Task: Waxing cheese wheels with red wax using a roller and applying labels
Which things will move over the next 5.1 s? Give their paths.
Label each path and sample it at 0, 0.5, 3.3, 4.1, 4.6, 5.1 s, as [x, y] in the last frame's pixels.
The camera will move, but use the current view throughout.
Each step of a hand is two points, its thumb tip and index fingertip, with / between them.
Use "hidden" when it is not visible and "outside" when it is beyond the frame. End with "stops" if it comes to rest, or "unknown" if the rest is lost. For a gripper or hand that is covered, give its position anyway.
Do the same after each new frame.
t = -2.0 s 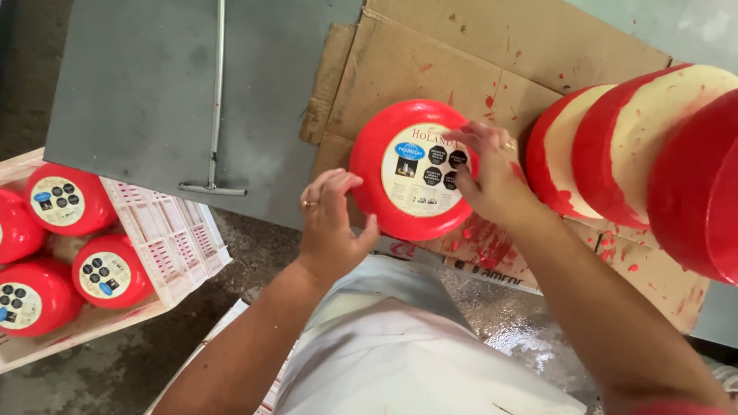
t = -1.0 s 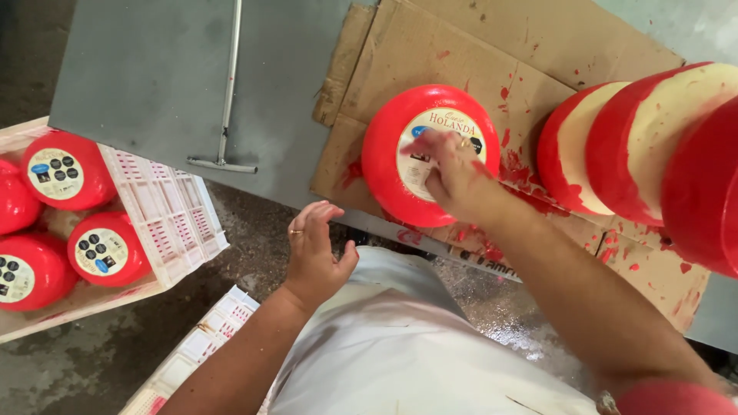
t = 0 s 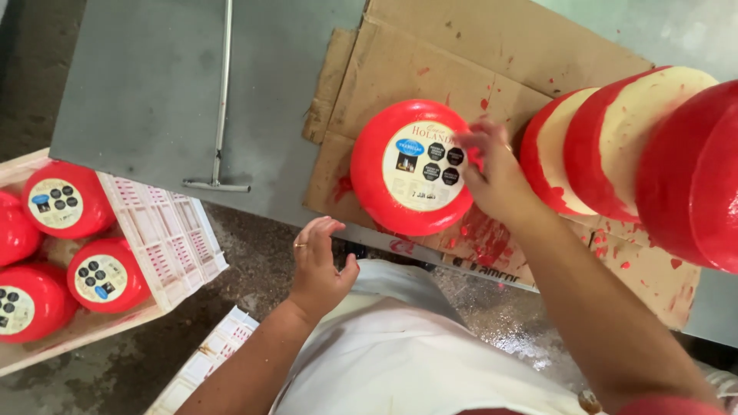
white plastic crate with red wax stains: [210, 360] [210, 360] [27, 316] outside [17, 269] [20, 264]
left hand: [349, 258]/[341, 228] [338, 192]/[326, 174] [104, 401]/[101, 397] [43, 371]/[84, 350] [53, 368]/[85, 372] [116, 361]/[132, 355]
right hand: [468, 168]/[462, 132] [503, 193]/[512, 177] [19, 165]/[15, 158] outside outside [117, 327]/[106, 311]

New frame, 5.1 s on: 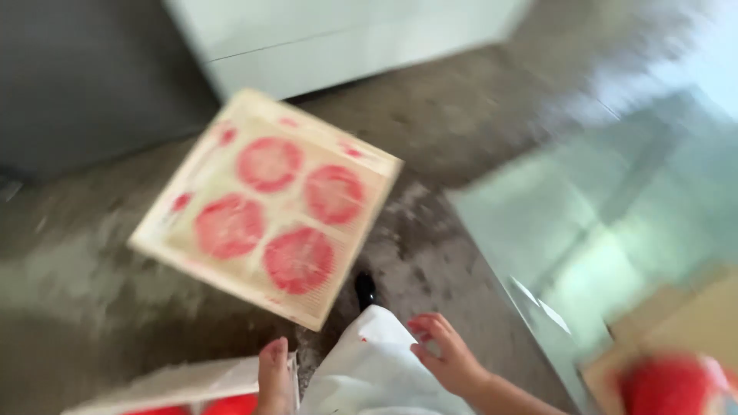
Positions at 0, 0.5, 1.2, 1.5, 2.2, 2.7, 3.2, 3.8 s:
red waxed cheese wheel: hidden outside outside outside [575, 341] [335, 240] [299, 251] [297, 259]
left hand: [280, 339]/[280, 341] [483, 357]/[485, 356] [657, 347]/[614, 354] [670, 350]/[680, 396] [505, 293]/[514, 310] [268, 226]/[288, 237] [248, 232]/[265, 247] [261, 228]/[246, 238]
right hand: [411, 343]/[411, 324] outside outside outside [689, 333]/[625, 315] [389, 201]/[376, 211] [334, 209]/[334, 224] [359, 235]/[367, 221]

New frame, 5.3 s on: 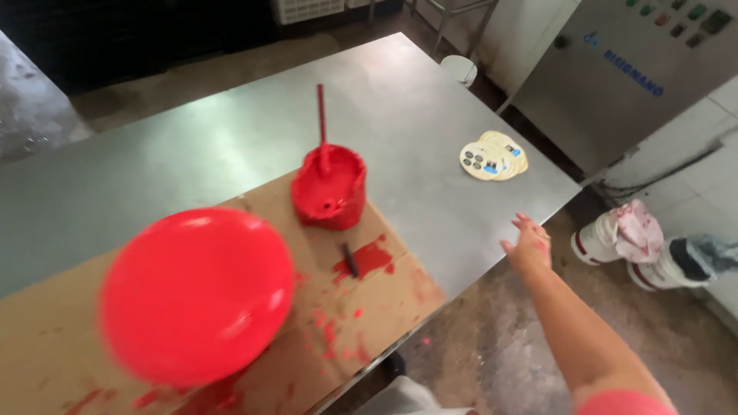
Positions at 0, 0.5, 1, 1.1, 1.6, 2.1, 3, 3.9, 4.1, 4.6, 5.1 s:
round Holanda cheese label: [480, 160] [478, 157] [505, 141] [514, 137] [467, 212] [504, 149] [204, 285] [182, 293] [177, 295] [173, 303] [173, 303]
round Holanda cheese label: hidden hidden [486, 160] [492, 155] [470, 227] [475, 214] [448, 239] stops
right hand: [500, 243]/[517, 220] [466, 179]/[475, 156] [518, 139]/[522, 122] [522, 139]/[525, 121] [472, 217]/[464, 204] [525, 160]/[525, 146] [204, 243]/[150, 209] [217, 257]/[174, 209] [201, 248]/[169, 194] [169, 342]/[102, 271] [153, 256]/[129, 189]

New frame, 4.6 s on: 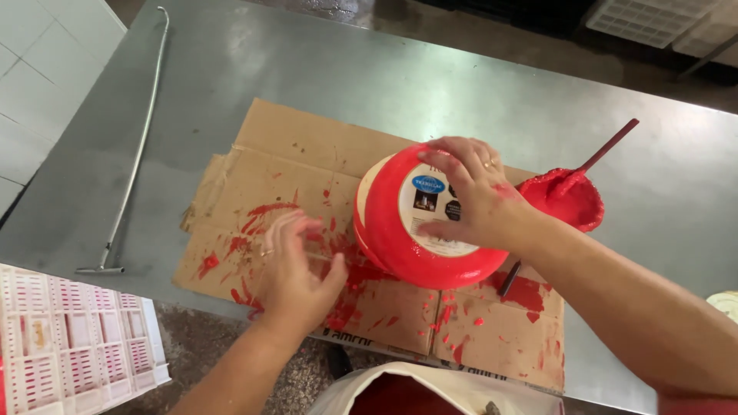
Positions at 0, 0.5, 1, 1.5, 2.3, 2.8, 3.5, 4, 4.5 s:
red waxed cheese wheel: [438, 216] [438, 216] [438, 216] [438, 216] [438, 216] [438, 216] [441, 219] [398, 197] [135, 314]
round Holanda cheese label: [438, 209] [438, 209] [438, 209] [438, 209] [438, 209] [438, 209] [448, 208] [395, 211] [91, 348]
left hand: [339, 255]/[318, 225] [308, 289]/[291, 263] [287, 318]/[272, 293] [264, 330]/[250, 308] [254, 336]/[240, 314] [311, 293]/[318, 271] [342, 217]/[382, 221] [328, 216]/[352, 223] [51, 355]/[82, 348]
right hand: [415, 229]/[424, 149] [446, 163]/[473, 104] [456, 246]/[473, 181] [410, 200]/[434, 135] [438, 164]/[459, 108] [520, 190]/[527, 152] [518, 146]/[461, 168] unknown

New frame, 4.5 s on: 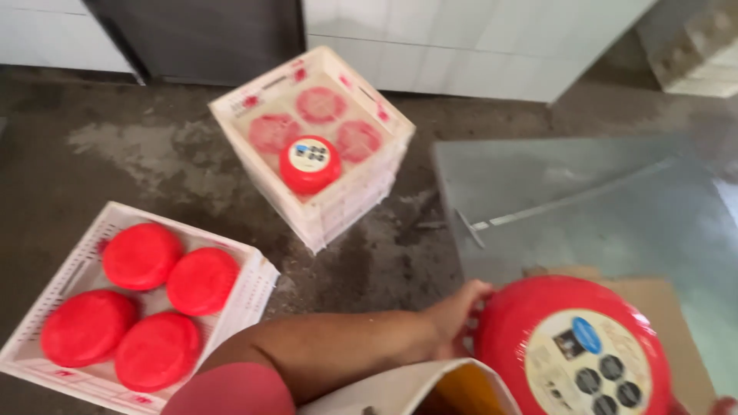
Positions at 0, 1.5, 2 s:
red waxed cheese wheel: [573, 355] [277, 129] [276, 125]
round Holanda cheese label: [588, 369] [275, 123] [272, 115]
left hand: [490, 288]/[498, 304] [232, 106]/[239, 131] [240, 157]/[225, 167]

